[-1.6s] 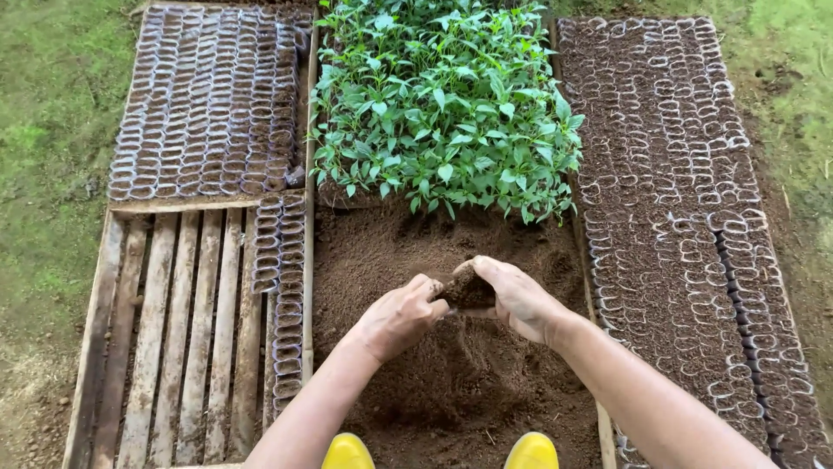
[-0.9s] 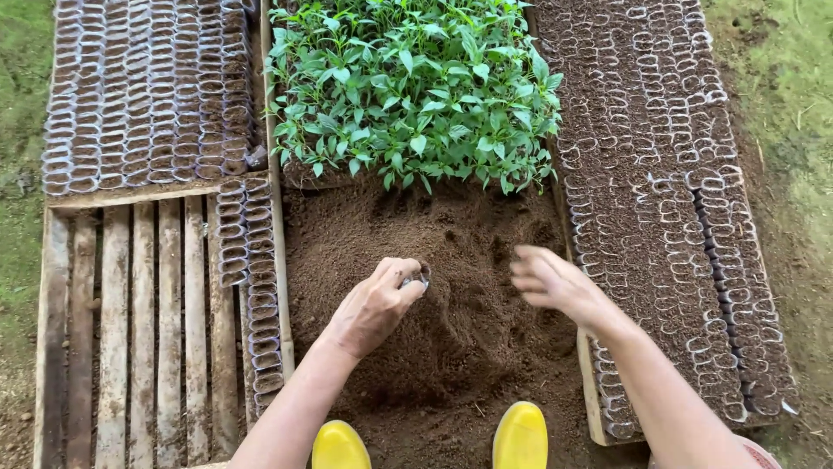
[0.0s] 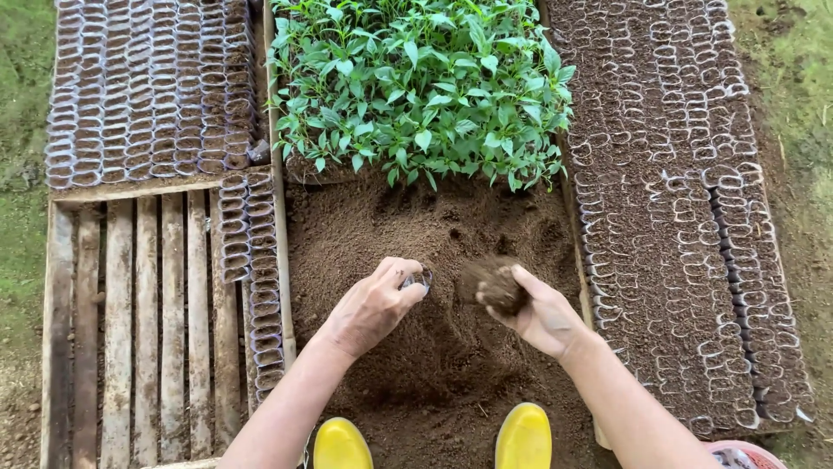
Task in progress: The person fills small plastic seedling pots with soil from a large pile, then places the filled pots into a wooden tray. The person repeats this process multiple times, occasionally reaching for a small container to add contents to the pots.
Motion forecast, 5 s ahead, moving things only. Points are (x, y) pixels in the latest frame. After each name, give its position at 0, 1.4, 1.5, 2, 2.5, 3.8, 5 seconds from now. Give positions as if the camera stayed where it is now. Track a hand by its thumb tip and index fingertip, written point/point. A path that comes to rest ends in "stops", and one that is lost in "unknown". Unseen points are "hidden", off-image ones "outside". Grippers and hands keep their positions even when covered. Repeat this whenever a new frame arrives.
right hand: (514, 268)/(494, 267) (527, 276)/(531, 277) (514, 270)/(514, 277) (486, 246)/(468, 256) (415, 259)/(416, 264) (447, 262)/(436, 254) (455, 281)/(437, 253)

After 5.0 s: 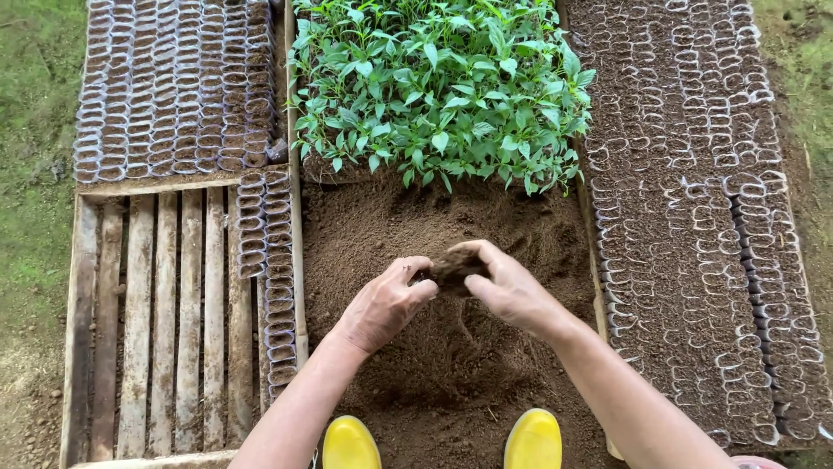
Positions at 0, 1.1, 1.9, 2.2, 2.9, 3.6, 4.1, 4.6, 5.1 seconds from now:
small clear plastic seedling pot: (423, 276) (426, 289) (427, 309) (430, 304) (430, 328) (433, 311) (425, 287) (426, 288) (438, 298)
left hand: (426, 290)/(429, 294) (440, 309)/(441, 275) (448, 330)/(450, 303) (447, 328)/(450, 292) (415, 326)/(445, 313) (427, 332)/(451, 303) (430, 312)/(434, 263) (440, 309)/(435, 271) (450, 320)/(451, 284)
right hand: (471, 279)/(454, 252) (451, 304)/(418, 290) (445, 313)/(437, 309) (450, 323)/(440, 312) (459, 313)/(434, 324) (481, 310)/(433, 307) (489, 272)/(447, 248) (468, 289)/(450, 265) (502, 229)/(484, 243)

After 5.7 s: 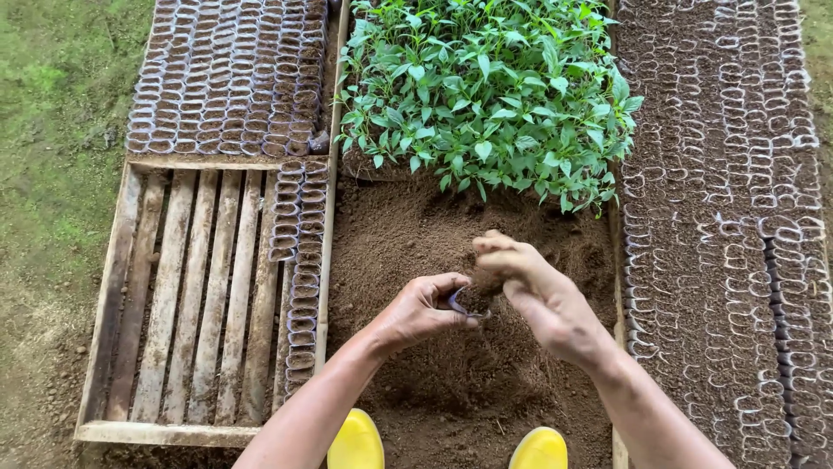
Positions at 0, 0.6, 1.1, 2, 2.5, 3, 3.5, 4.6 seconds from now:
small clear plastic seedling pot: (466, 302) (464, 311) (457, 324) (469, 348) (469, 326) (466, 326) (451, 321) (463, 315)
left hand: (474, 328)/(478, 292) (474, 340)/(484, 306) (472, 346)/(485, 317) (451, 356)/(469, 334) (461, 338)/(478, 313) (470, 351)/(490, 326) (459, 337)/(465, 316) (467, 335)/(477, 307)
right hand: (516, 288)/(478, 263) (522, 326)/(463, 308) (515, 353)/(452, 317) (498, 329)/(480, 327) (523, 329)/(485, 324) (518, 334)/(459, 316) (515, 324)/(463, 289) (517, 321)/(467, 294)

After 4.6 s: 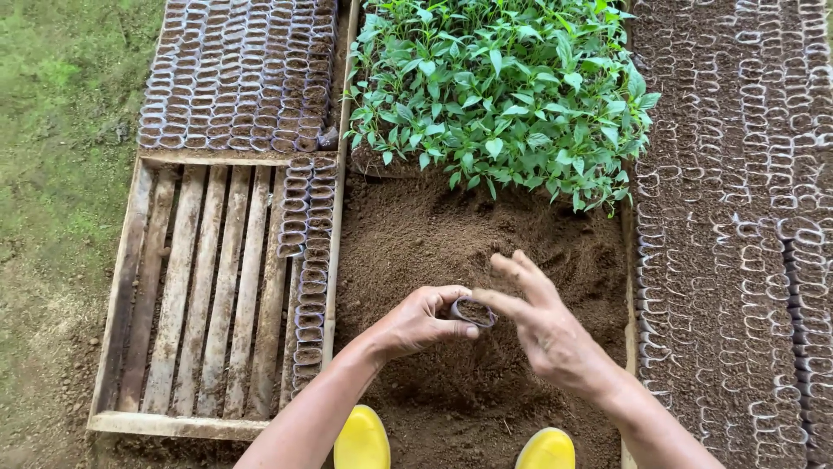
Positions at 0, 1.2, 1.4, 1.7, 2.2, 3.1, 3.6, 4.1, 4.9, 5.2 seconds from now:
small clear plastic seedling pot: (472, 311) (453, 344) (388, 311) (266, 278) (290, 269) (296, 263) stops
left hand: (477, 332)/(487, 304) (468, 368)/(474, 349) (391, 330)/(407, 304) (276, 289)/(267, 269) (300, 280)/(290, 264) (296, 273)/(281, 243) (295, 274)/(272, 240) (270, 240)/(267, 217) (429, 337)/(444, 287) (444, 383)/(466, 332)
right hand: (527, 319)/(476, 291) (513, 369)/(450, 341) (517, 345)/(494, 290) (529, 359)/(507, 311) (534, 372)/(514, 328) (534, 370)/(511, 334) (531, 369)/(510, 333) (550, 341)/(540, 327) outside outside

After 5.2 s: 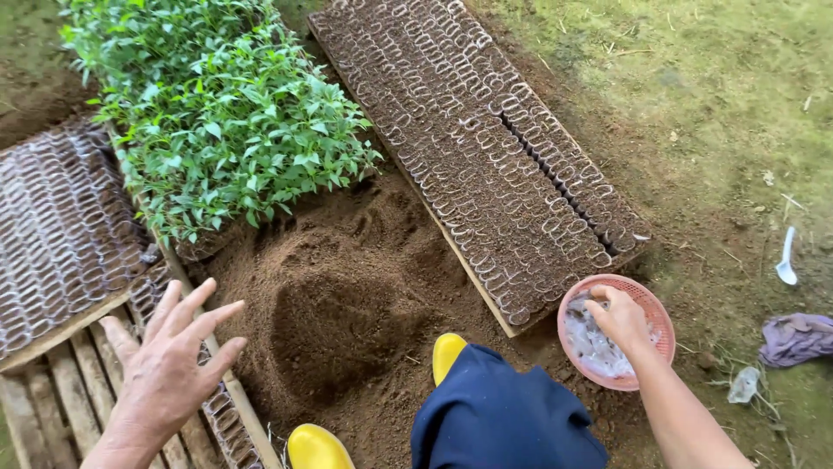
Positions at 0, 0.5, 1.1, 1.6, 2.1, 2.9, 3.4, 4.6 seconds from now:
small clear plastic seedling pot: hidden (608, 289) (281, 265) (247, 292) (249, 307) (239, 306) (249, 302) (282, 323)
left hand: (244, 347)/(243, 307) (252, 357)/(258, 313) (273, 301)/(257, 261) (240, 307)/(237, 300) (241, 311)/(239, 304) (231, 290)/(246, 297) (259, 306)/(245, 299) (277, 331)/(273, 332)
right hand: (587, 302)/(591, 294) (614, 285)/(614, 282) (283, 249)/(278, 238) (257, 265)/(248, 253) (265, 303)/(260, 290) (244, 340)/(246, 330) (215, 290)/(241, 313) (296, 325)/(285, 322)

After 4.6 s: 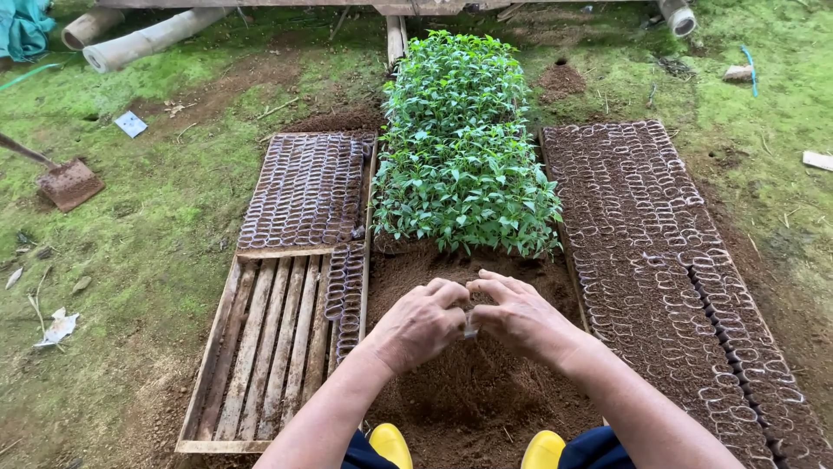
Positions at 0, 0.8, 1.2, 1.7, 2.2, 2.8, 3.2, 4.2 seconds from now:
small clear plastic seedling pot: (469, 323) (466, 344) (473, 298) (453, 296) (467, 300) (465, 313) stops
left hand: (460, 327)/(457, 326) (464, 345)/(460, 345) (461, 298)/(461, 305) (446, 305)/(443, 304) (455, 305)/(467, 298) (461, 317)/(462, 324) (459, 313)/(463, 319) (464, 318)/(462, 320)
right hand: (479, 330)/(473, 323) (483, 331)/(476, 342) (506, 285)/(479, 274) (574, 338)/(575, 330) (541, 335)/(526, 339) (493, 280)/(481, 285) (454, 260)/(456, 266) (516, 295)/(500, 304)

